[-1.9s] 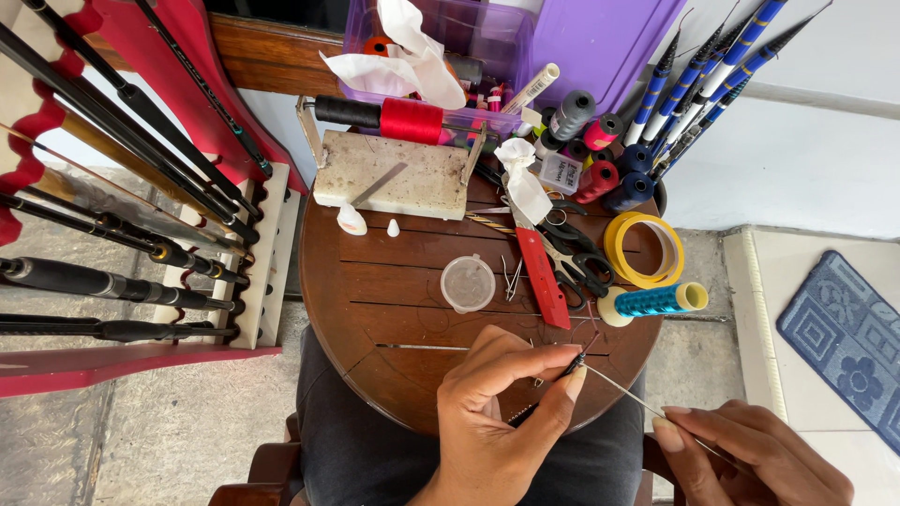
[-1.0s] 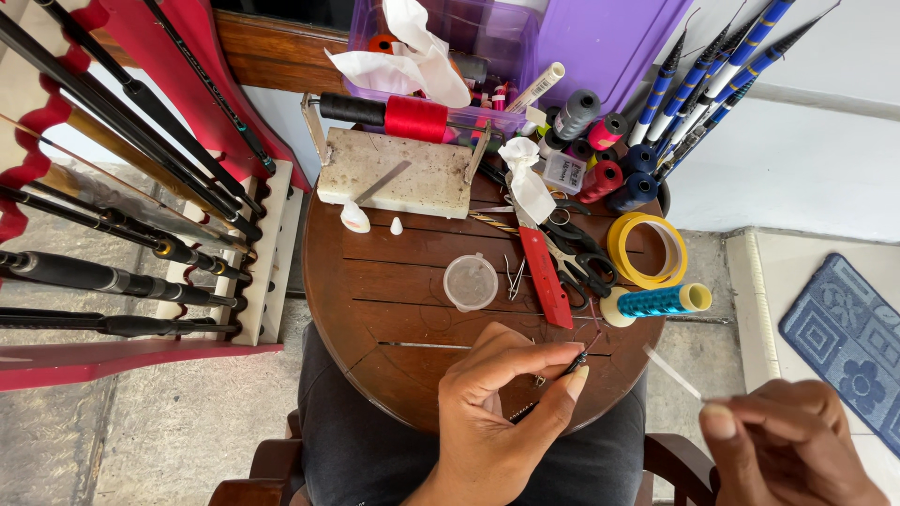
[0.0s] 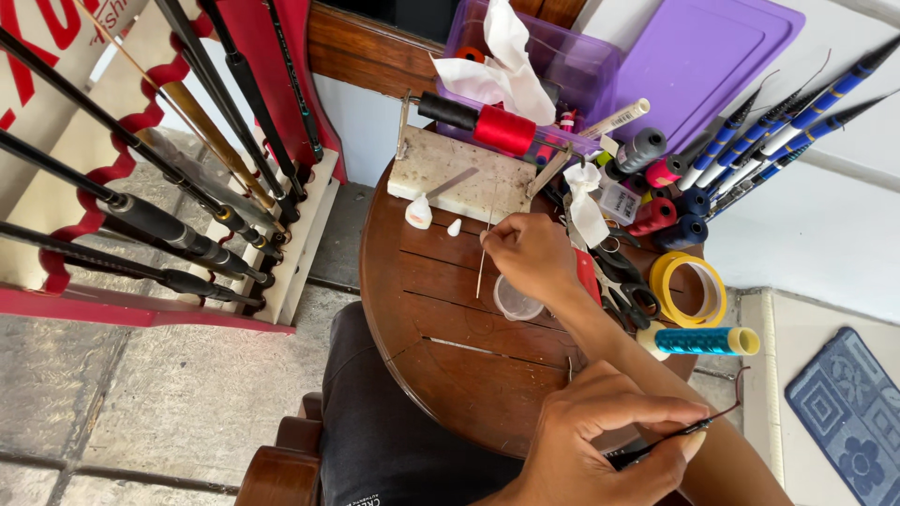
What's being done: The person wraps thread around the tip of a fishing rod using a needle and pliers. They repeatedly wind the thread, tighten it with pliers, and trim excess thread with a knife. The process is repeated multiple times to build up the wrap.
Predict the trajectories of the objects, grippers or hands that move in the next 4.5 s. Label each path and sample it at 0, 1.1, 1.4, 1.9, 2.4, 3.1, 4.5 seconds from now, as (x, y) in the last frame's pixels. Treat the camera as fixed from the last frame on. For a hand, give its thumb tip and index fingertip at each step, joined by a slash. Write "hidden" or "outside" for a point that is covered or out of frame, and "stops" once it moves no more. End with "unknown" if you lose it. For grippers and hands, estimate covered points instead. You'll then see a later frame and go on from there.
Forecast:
black fishing rod with red tip cord: (658, 446) (643, 417) (645, 408) (640, 400) (637, 388) (638, 402) (655, 419)
metal nail clipper: (570, 370) (570, 370) (570, 370) (570, 370) hidden hidden (759, 400)
left hand: (694, 429)/(704, 407) (675, 412)/(678, 384) (674, 405)/(676, 371) (665, 397)/(658, 352) (664, 390)/(651, 342) (675, 389)/(660, 350) (687, 409)/(689, 374)
right hand: (484, 235)/(486, 251) (610, 242)/(603, 281) (751, 345)/(721, 352) (675, 437)/(662, 442) (576, 395)/(582, 402) (583, 435)/(603, 445) (744, 436)/(699, 360)

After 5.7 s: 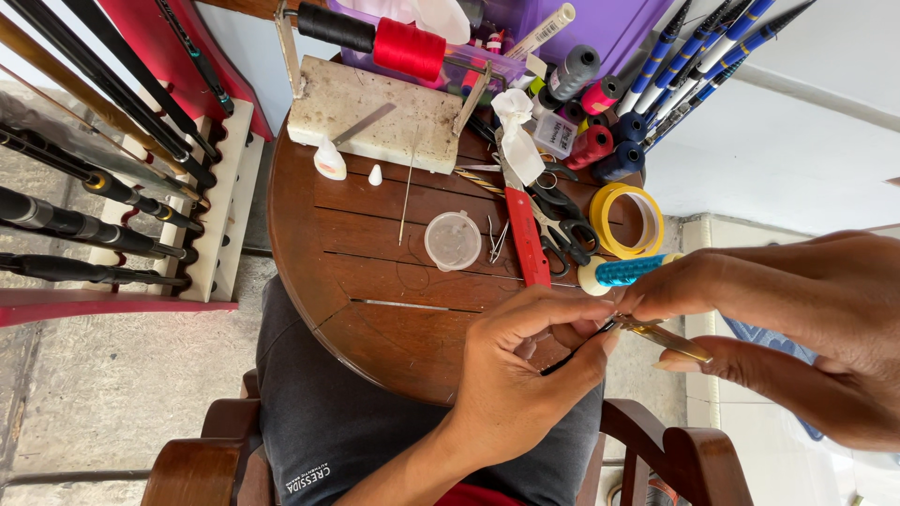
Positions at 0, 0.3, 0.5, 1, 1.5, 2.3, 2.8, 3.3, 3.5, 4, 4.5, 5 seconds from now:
black fishing rod with red tip cord: (574, 354) (575, 355) (575, 354) (574, 339) (543, 306) (584, 310) (601, 311) (606, 312) (605, 317) (592, 320) (596, 317) (601, 321)
metal nail clipper: (658, 333) (659, 334) (662, 333) (697, 306) (570, 371) (586, 355) (598, 342) stops
left hand: (612, 338)/(613, 307) (611, 337)/(612, 307) (611, 336)/(614, 306) (607, 332)/(598, 288) (570, 304)/(559, 271) (606, 311)/(606, 287) (619, 316)/(615, 289) (619, 317)/(617, 285) (621, 322)/(617, 292) (604, 321)/(598, 303) (610, 325)/(600, 302) (611, 327)/(604, 314)
right hand: (624, 311)/(596, 304) (672, 369)/(633, 306) (676, 365)/(631, 311) (691, 315)/(662, 254) (561, 384)/(566, 372) (652, 323)/(634, 269) (655, 325)/(635, 316) (653, 326)/(648, 320) (651, 323)/(647, 319) (647, 320)/(643, 319) (657, 326)/(655, 325) (659, 326)/(658, 328)

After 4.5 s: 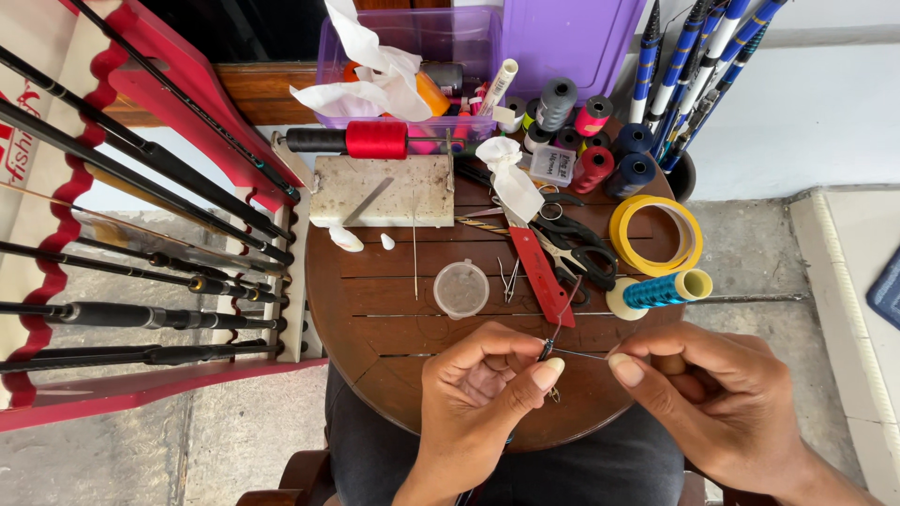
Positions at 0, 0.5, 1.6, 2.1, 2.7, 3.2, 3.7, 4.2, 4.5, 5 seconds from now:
black fishing rod with red tip cord: (540, 365) (547, 369) (553, 379) (561, 383) (565, 385) (552, 387) (548, 376) (449, 398) (451, 379) (520, 396)
left hand: (554, 373)/(544, 350) (554, 375)/(553, 361) (561, 380)/(563, 365) (569, 388)/(566, 377) (574, 389)/(568, 382) (592, 382)/(568, 377) (583, 376)/(575, 363) (482, 323)/(480, 318) (496, 346)/(492, 335) (551, 397)/(546, 384)
right hand: (619, 366)/(621, 364) (616, 366)/(619, 368) (617, 374)/(608, 363) (618, 378)/(610, 369) (618, 379)/(609, 373) (614, 377)/(618, 387) (610, 376)/(614, 386) (683, 394)/(656, 360) (594, 284)/(586, 272) (399, 275)/(396, 259)

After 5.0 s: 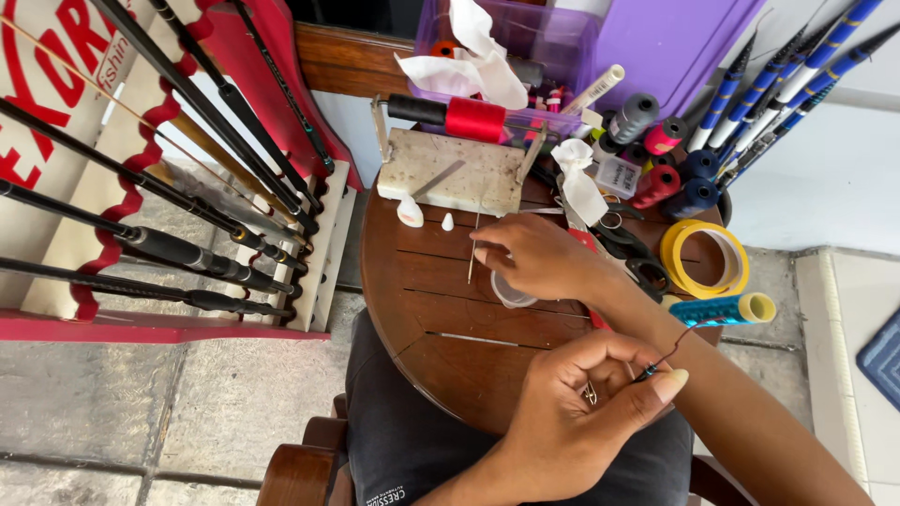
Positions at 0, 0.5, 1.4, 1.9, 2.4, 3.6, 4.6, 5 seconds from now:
black fishing rod with red tip cord: (636, 381) (677, 424) (673, 411) (671, 412) (669, 411) (573, 353) stops
long thin needle: (474, 236) (482, 243) (567, 310) (564, 307) (564, 306) (697, 401) (701, 404) (712, 409)
left hand: (675, 385)/(662, 373) (722, 422)/(720, 408) (710, 414)/(709, 397) (711, 413)/(706, 397) (710, 409)/(703, 396) (609, 335)/(600, 330) stops
right hand: (476, 256)/(469, 241) (465, 258)/(472, 257) (563, 313)/(567, 310) (562, 311)/(566, 307) (563, 310)/(567, 303) (707, 401)/(712, 401) (704, 402)/(711, 399) (719, 411)/(724, 417)

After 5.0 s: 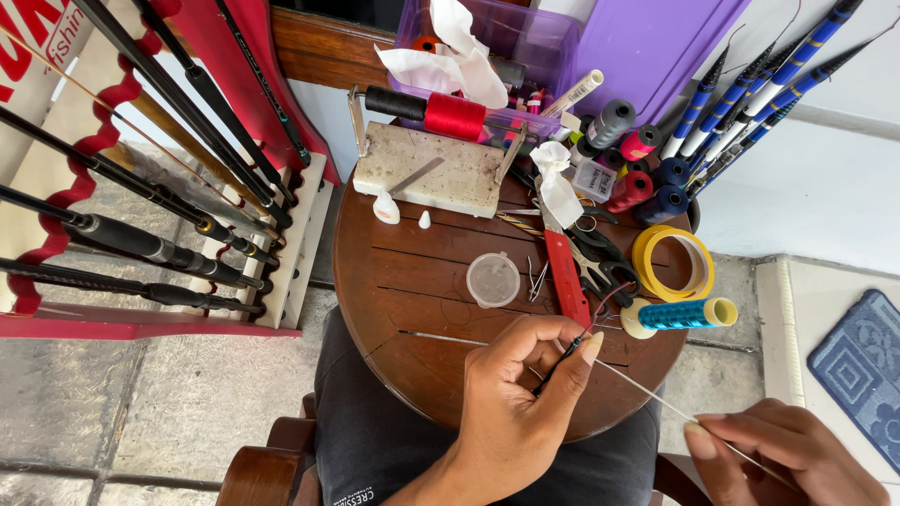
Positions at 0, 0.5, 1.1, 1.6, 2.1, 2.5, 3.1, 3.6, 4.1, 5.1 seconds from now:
black fishing rod with red tip cord: (557, 367) (529, 354) (600, 412) (584, 397) (527, 349) (551, 345) (549, 349) (566, 352) (591, 378) (595, 381)
long thin needle: (686, 417) (591, 415) (456, 243) (450, 239) (458, 235) stops
metal nail clipper: (553, 387) (553, 387) hidden hidden hidden (559, 391) (580, 403) (629, 432) (725, 408) (662, 398)
left hand: (596, 346)/(586, 343) (569, 341)/(561, 338) (641, 397)/(627, 385) (627, 380)/(614, 373) (561, 335)/(553, 330) (581, 336)/(572, 331) (587, 336)/(570, 299) (595, 337)/(584, 308) (641, 387)/(632, 357) (648, 398)/(636, 393)
right hand: (693, 419)/(697, 424) (591, 422)/(593, 425) (456, 247)/(466, 260) (452, 232)/(470, 253) (531, 373)/(536, 367) (543, 391)/(550, 367) (582, 417)/(585, 426) (629, 449)/(626, 453) (724, 437)/(811, 366) (662, 441)/(722, 413)

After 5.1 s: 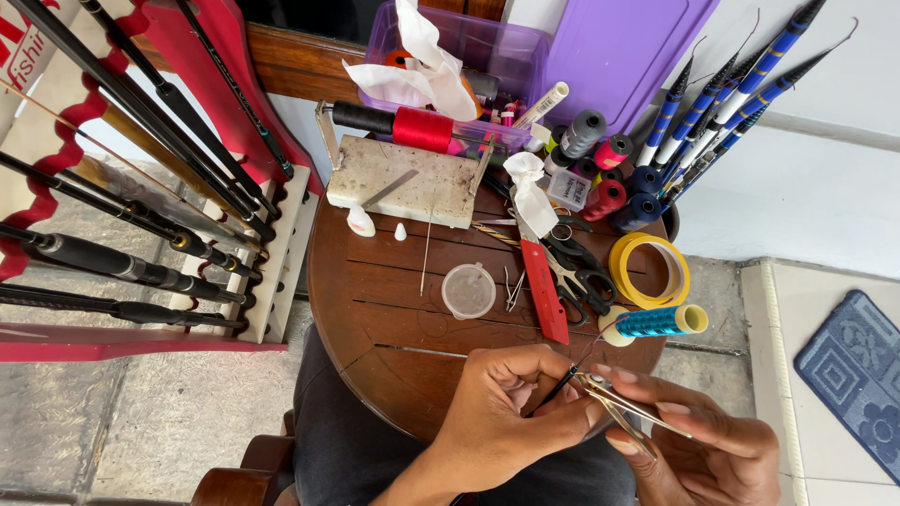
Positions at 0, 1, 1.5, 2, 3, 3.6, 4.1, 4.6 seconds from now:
black fishing rod with red tip cord: (554, 392) (557, 396) (552, 393) (548, 389) (549, 396) (548, 396) (517, 384) (464, 403)
metal nail clipper: (623, 408) (629, 409) (641, 429) (632, 418) (617, 414) (616, 412) (612, 387) (503, 378)
left hand: (606, 409)/(594, 403) (605, 411)/(596, 404) (604, 399)/(595, 386) (589, 389)/(582, 375) (579, 391)/(580, 376) (578, 393)/(578, 375) (542, 384)/(542, 362) (495, 361)/(497, 340)
right hand: (622, 452)/(678, 422) (630, 452)/(684, 427) (625, 476)/(689, 442) (616, 457)/(685, 435) (608, 453)/(674, 437) (618, 453)/(670, 437) (606, 396)/(640, 363) (498, 367)/(517, 359)

